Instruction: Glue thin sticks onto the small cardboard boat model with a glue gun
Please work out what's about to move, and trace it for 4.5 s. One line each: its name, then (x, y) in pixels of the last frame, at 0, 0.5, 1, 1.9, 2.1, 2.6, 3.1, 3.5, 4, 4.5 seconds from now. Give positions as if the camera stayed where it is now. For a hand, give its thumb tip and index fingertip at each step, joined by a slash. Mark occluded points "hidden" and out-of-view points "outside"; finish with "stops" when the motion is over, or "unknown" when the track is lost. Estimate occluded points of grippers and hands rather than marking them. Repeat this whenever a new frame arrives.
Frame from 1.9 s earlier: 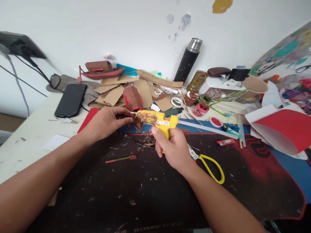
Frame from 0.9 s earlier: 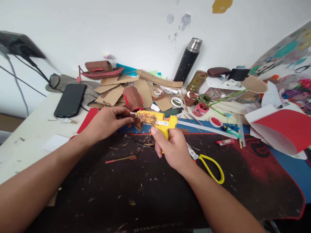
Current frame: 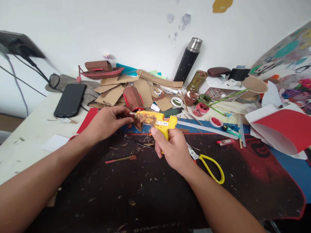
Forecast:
yellow hot glue gun: (159, 121) (159, 121) (159, 121) (159, 121) (158, 122) (158, 122) (158, 122) (162, 120) (167, 117) (166, 118)
right hand: (150, 128)/(158, 147) (149, 128)/(158, 145) (150, 128)/(158, 146) (149, 128)/(158, 145) (149, 129)/(157, 144) (149, 128)/(157, 146) (149, 129)/(157, 146) (151, 125)/(160, 145) (158, 121)/(162, 143) (156, 122)/(162, 147)

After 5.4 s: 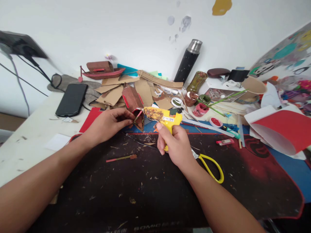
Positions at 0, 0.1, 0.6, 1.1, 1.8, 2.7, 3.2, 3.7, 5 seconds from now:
yellow hot glue gun: (165, 118) (165, 118) (164, 118) (163, 119) (162, 119) (152, 130) (149, 138) (145, 146) (145, 147)
right hand: (155, 122)/(162, 145) (155, 122)/(162, 146) (154, 122)/(162, 147) (154, 122)/(162, 145) (152, 123)/(160, 144) (144, 137)/(148, 141) (142, 145)/(146, 137) (138, 156)/(141, 146) (137, 156)/(142, 149)

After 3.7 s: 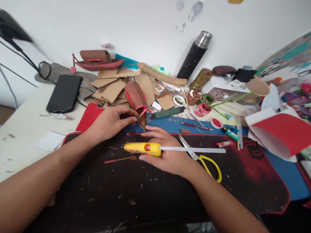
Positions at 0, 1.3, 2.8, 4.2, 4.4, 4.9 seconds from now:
yellow hot glue gun: (146, 149) (145, 150) (146, 148) (145, 148) (145, 148) (149, 143)
left hand: (137, 119)/(137, 118) (137, 118)/(138, 119) (139, 118)/(139, 118) (136, 117)/(137, 118) (136, 118)/(138, 119) (125, 105)/(126, 105)
right hand: (139, 159)/(141, 148) (137, 159)/(142, 151) (137, 157)/(139, 148) (137, 157)/(139, 147) (137, 157)/(138, 148) (142, 150)/(143, 140)

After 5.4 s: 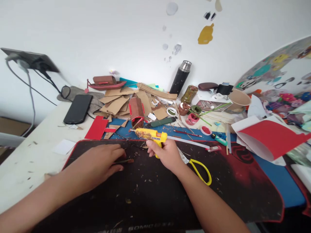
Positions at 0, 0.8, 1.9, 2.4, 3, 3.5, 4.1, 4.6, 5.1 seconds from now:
yellow hot glue gun: (153, 137) (131, 159) (128, 172) stops
thin stick with brown cardboard paddle tip: (113, 157) (99, 147) (144, 138) (143, 127) (145, 117) (144, 119) (142, 120) (142, 122) (141, 123)
right hand: (147, 140)/(150, 150) (133, 162)/(131, 155) (148, 139)/(148, 139) (152, 129)/(153, 133) (151, 120)/(149, 124) (150, 121)/(148, 122) (145, 124)/(144, 123) (145, 125)/(144, 128) (145, 126)/(144, 129)

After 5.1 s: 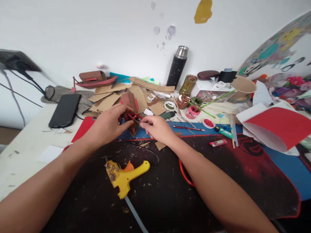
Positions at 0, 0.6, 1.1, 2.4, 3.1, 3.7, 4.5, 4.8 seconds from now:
left hand: (134, 121)/(134, 116) (135, 121)/(134, 118) (131, 118)/(131, 115) (127, 118)/(130, 118) (127, 118)/(129, 118) (126, 116)/(128, 117) (129, 120)/(129, 117) (130, 118)/(130, 118)

